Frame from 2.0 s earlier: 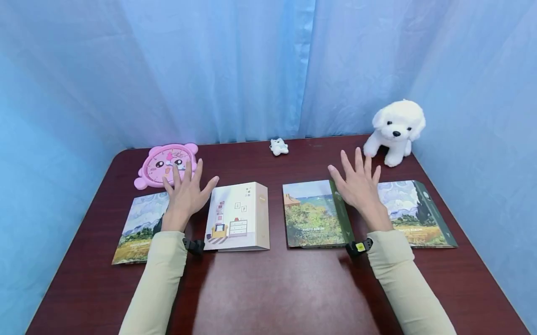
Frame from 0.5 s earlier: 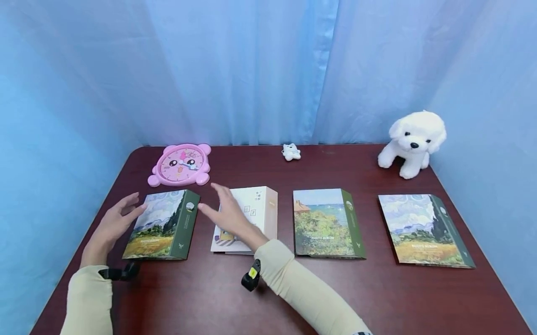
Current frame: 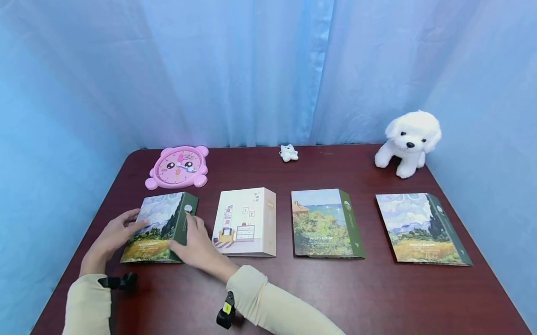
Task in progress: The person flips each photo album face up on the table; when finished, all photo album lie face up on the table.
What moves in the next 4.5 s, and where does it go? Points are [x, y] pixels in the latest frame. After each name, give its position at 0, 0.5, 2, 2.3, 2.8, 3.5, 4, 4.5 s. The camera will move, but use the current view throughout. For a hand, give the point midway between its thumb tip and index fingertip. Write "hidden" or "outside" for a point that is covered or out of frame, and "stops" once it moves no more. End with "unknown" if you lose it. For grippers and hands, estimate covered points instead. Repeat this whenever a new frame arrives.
green photo album with wheat field cover: [160, 227] [162, 227] [169, 216] [166, 212] [163, 213] [152, 219] [150, 225] [149, 226]
left hand: [150, 213] [154, 217] [172, 201] [164, 192] [161, 194] [141, 205] [137, 215] [134, 217]
right hand: [185, 224] [184, 228] [190, 205] [179, 201] [175, 203] [171, 223] [166, 234] [167, 232]

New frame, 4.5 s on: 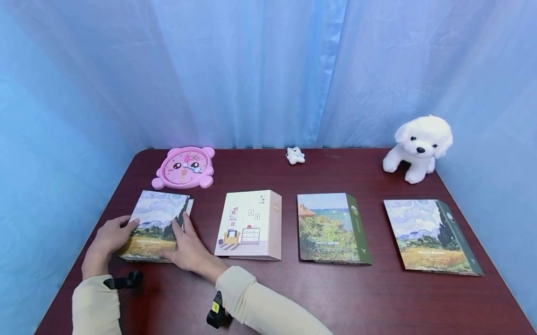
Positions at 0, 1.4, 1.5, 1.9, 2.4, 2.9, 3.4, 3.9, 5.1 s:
cream photo album with room illustration: [249, 225] [249, 225] [249, 225] [249, 224] [253, 223] [258, 221] [265, 217] [261, 214] [234, 218]
left hand: [140, 217] [214, 200] [220, 204] [233, 212] [240, 214] [249, 213] [260, 206] [258, 194] [226, 196]
right hand: [173, 233] [267, 198] [268, 203] [273, 212] [277, 211] [276, 203] [284, 199] [276, 195] [253, 209]

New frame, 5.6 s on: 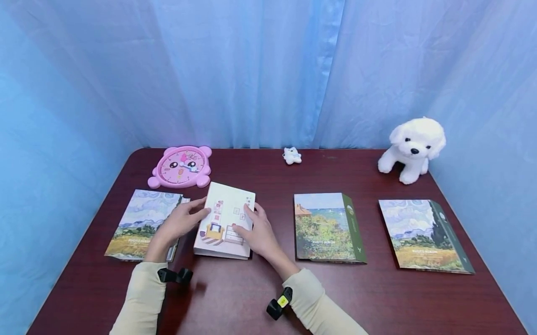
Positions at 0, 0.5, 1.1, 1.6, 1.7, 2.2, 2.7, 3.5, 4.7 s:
green photo album with seaside cottage cover: [329, 228] [329, 228] [329, 228] [329, 228] [329, 228] [329, 228] [329, 228] [329, 226] [343, 223]
left hand: [214, 202] [210, 207] [202, 206] [212, 194] [218, 194] [255, 202] [287, 217] [309, 224] [329, 220]
right hand: [245, 213] [243, 216] [241, 219] [261, 206] [269, 203] [318, 201] [352, 216] [352, 219] [365, 207]

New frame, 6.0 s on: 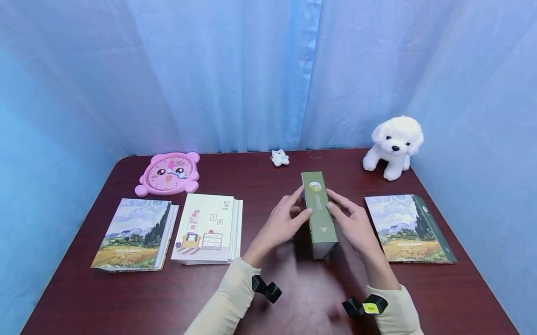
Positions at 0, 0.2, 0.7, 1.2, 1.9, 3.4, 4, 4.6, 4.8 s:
green photo album with seaside cottage cover: [320, 215] [316, 215] [296, 219] [291, 221] [290, 224] [283, 226] stops
left hand: [311, 196] [308, 197] [293, 200] [281, 205] [273, 211] [263, 205] [303, 207] [343, 217] [354, 222]
right hand: [330, 195] [327, 197] [310, 211] [308, 215] [306, 216] [309, 216] [354, 212] [402, 215] [417, 217]

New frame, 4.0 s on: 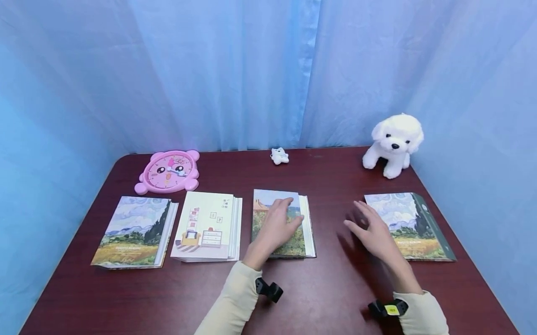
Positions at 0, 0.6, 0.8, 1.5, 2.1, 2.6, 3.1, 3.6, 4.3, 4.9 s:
green photo album with wheat field cover: [409, 227] [409, 227] [409, 227] [407, 226] [408, 225] [410, 222] [409, 221] [410, 218] [400, 214] [369, 213]
left hand: [302, 205] [342, 215] [354, 220] [372, 220] [383, 235] [385, 233] [392, 227] [396, 226] [388, 214] [368, 203]
right hand: [353, 210] [401, 213] [416, 215] [429, 222] [428, 222] [435, 218] [438, 219] [437, 212] [414, 205] [381, 212]

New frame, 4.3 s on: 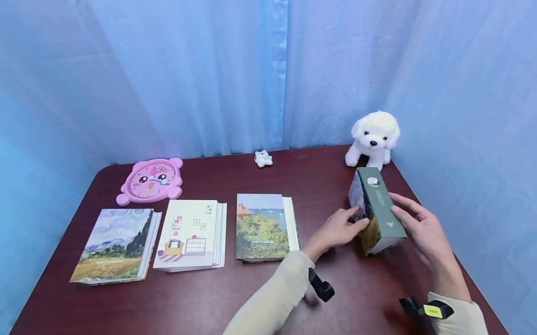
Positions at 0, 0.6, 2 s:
green photo album with wheat field cover: [378, 210] [349, 211] [352, 221]
left hand: [368, 211] [348, 201] [333, 213]
right hand: [392, 201] [362, 209] [364, 215]

